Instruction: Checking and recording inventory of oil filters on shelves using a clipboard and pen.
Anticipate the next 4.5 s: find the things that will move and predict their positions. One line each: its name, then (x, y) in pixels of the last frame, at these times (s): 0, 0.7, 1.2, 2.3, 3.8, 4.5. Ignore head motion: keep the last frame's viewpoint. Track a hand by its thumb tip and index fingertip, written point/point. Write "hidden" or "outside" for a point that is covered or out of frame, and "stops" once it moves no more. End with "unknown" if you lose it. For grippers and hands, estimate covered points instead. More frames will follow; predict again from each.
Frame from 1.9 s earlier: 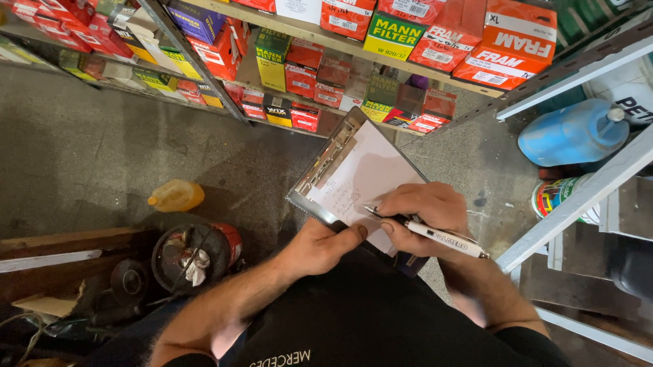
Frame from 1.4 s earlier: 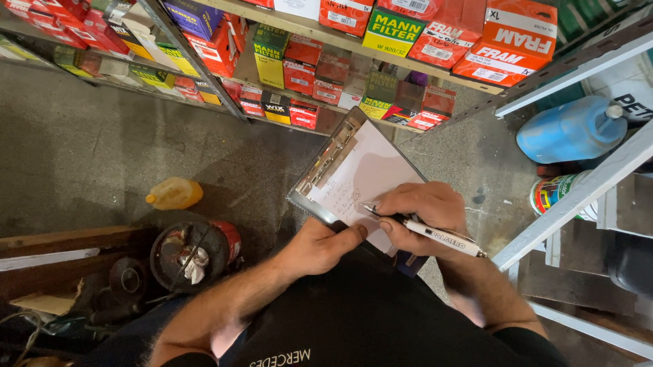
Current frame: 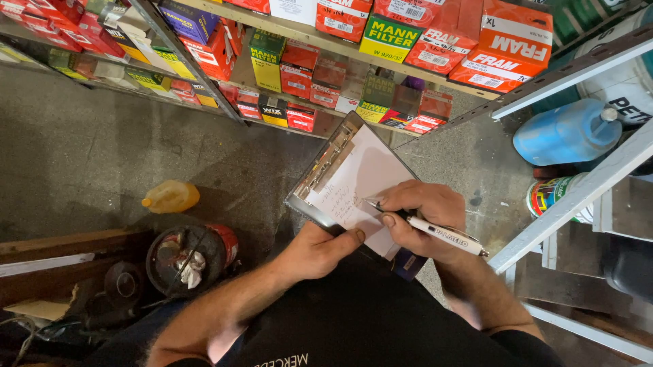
white ballpoint pen: (426, 226) (427, 221) (429, 226) (425, 223) (417, 252) (411, 253)
left hand: (359, 232)/(377, 206) (358, 227)/(378, 205) (356, 229)/(363, 199) (362, 223)/(374, 192) (367, 229)/(386, 206) (365, 236)/(386, 220)
right hand: (383, 211)/(386, 205) (388, 207)/(390, 199) (388, 215)/(389, 204) (387, 213)/(386, 203) (370, 241)/(369, 231) (366, 238)/(364, 232)

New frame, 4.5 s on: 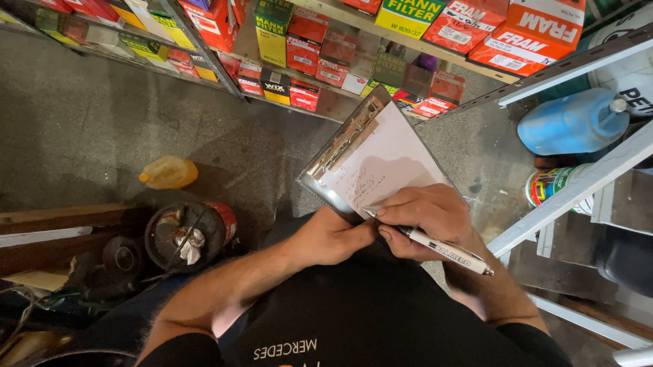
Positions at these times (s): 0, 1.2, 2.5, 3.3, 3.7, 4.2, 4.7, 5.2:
white ballpoint pen: (430, 243) (428, 237) (430, 230) (433, 239) (436, 239) (434, 242) (440, 242) (443, 236)
right hand: (382, 225)/(380, 219) (381, 221)/(379, 215) (384, 215)/(383, 208) (387, 221)/(387, 216) (390, 220)/(390, 214) (390, 227)/(390, 220) (394, 222)/(393, 218) (395, 216)/(396, 209)

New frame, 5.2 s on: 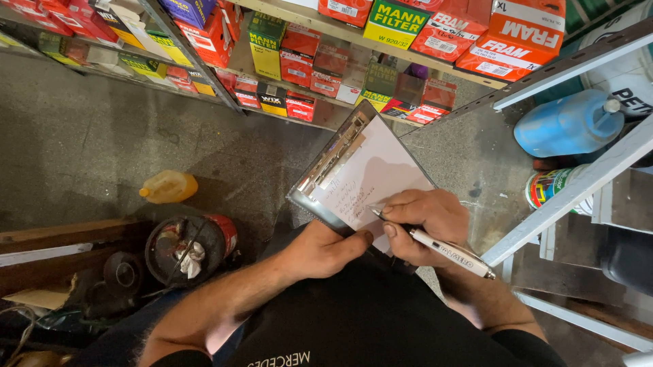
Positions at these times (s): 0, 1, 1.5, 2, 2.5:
white ballpoint pen: (434, 243) (435, 234) (435, 235) (445, 235) (440, 227)
left hand: (368, 230)/(388, 224) (364, 227)/(385, 222) (364, 226)/(385, 223) (365, 228)/(389, 214) (367, 228)/(384, 203)
right hand: (386, 224)/(387, 217) (389, 212)/(392, 207) (388, 213)/(390, 208) (400, 211)/(402, 204) (395, 205)/(397, 193)

